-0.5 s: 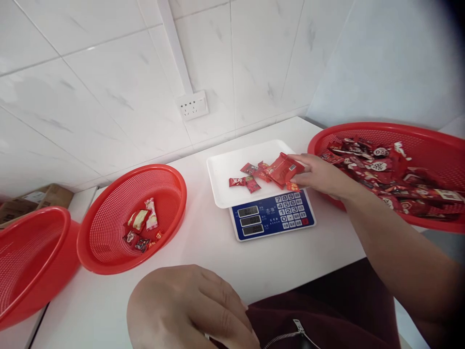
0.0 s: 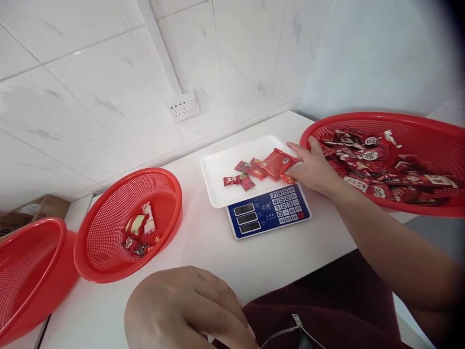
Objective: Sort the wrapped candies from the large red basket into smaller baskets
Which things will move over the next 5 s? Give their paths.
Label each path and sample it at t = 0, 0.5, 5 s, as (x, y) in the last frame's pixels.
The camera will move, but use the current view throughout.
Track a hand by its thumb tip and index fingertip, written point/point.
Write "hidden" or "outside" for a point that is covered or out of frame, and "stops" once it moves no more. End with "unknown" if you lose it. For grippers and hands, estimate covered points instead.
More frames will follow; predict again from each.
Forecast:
small red and yellow candy: (288, 178) (291, 175) (254, 161)
right hand: (285, 171)/(287, 145) (281, 177)/(275, 171) (272, 166)/(268, 169)

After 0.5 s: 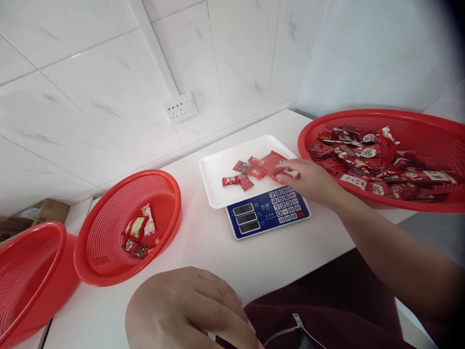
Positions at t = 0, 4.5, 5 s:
small red and yellow candy: (289, 174) (252, 160) (252, 160)
long orange-red candy packet: hidden (262, 174) (347, 153)
right hand: (279, 176)/(273, 171) (269, 165)/(266, 168) (351, 155)/(343, 149)

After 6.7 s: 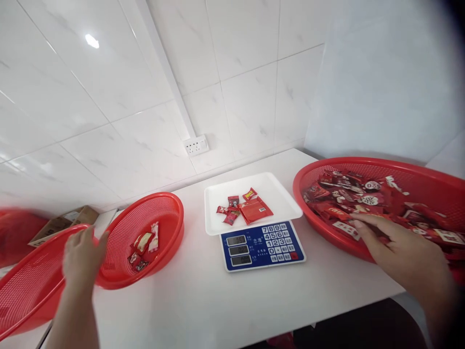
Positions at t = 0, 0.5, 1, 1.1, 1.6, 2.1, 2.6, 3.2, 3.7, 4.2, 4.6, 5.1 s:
small red plastic basket: (142, 239) (142, 239) (155, 217) (144, 216) (113, 230) (75, 249) (73, 256) stops
small red plastic basket: (38, 281) (81, 297) (109, 307) (111, 302) (135, 277) (153, 260) stops
bunch of small red wrapped candies: (230, 209) (230, 209) (230, 209) (230, 209) (230, 209) (230, 209) (230, 209) (219, 213) (223, 213) (223, 198) (158, 225) (158, 225)
square red snack packet: (256, 210) (256, 210) (256, 210) (256, 210) (256, 210) (256, 210) (251, 211) (185, 234) (143, 264) stops
long orange-red candy packet: (340, 214) (339, 215) (339, 215) (339, 214) (340, 213) (324, 213) hidden hidden hidden hidden hidden hidden
right hand: (356, 226)/(351, 218) (353, 226)/(350, 219) (353, 225)/(349, 218) (355, 225)/(350, 219) (355, 227)/(353, 218) (319, 221)/(315, 213) (250, 217)/(248, 215) (210, 225)/(209, 202) (218, 222)/(218, 206) (218, 200)/(223, 203) (159, 237)/(162, 221) (282, 198)/(276, 183)

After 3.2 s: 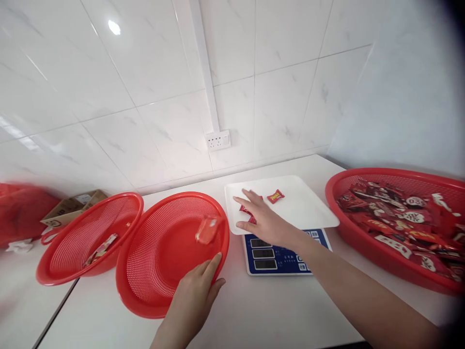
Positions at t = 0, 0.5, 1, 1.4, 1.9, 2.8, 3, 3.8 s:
bunch of small red wrapped candies: (248, 211) (247, 213) (249, 196) (185, 216) stops
square red snack packet: (208, 230) (184, 204) stops
left hand: (218, 277)/(220, 255) (220, 279)/(221, 256) (223, 281)/(223, 256) (218, 272)/(223, 252) (206, 236)/(207, 226) (263, 239)/(260, 221) (263, 251)/(265, 240) (231, 258)/(241, 248)
right hand: (239, 223)/(236, 199) (243, 221)/(240, 205) (243, 198)/(246, 202) (184, 229)/(184, 213) (325, 202)/(315, 186) (431, 204)/(428, 200) (414, 190)/(415, 187) (274, 190)/(270, 184)

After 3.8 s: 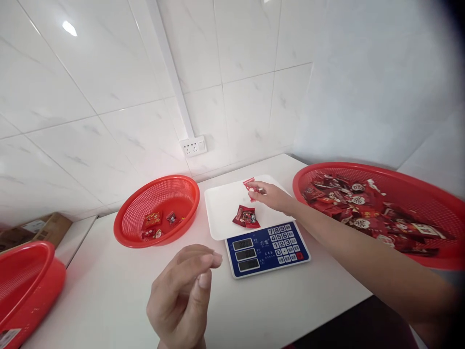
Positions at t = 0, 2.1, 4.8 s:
small red wrapped candy: (251, 187) (262, 217) (262, 217)
red, orange and white candy packet: hidden (382, 179) (249, 202)
left hand: (204, 272)/(212, 261) (226, 261)/(234, 255) (209, 254)/(207, 248)
right hand: (249, 192)/(245, 186) (366, 185)/(367, 183) (377, 209)/(374, 205)

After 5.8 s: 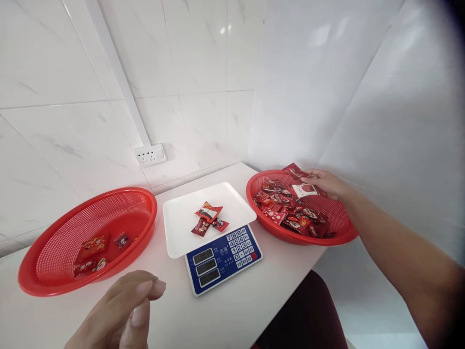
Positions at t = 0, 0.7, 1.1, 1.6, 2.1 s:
pair of red and white candy packets: (300, 181) (241, 206) (187, 228) (182, 237) (187, 235)
left hand: (145, 292)/(143, 289) (141, 313)/(148, 297) (125, 328)/(130, 312) (125, 328)/(133, 308) (129, 325)/(136, 308)

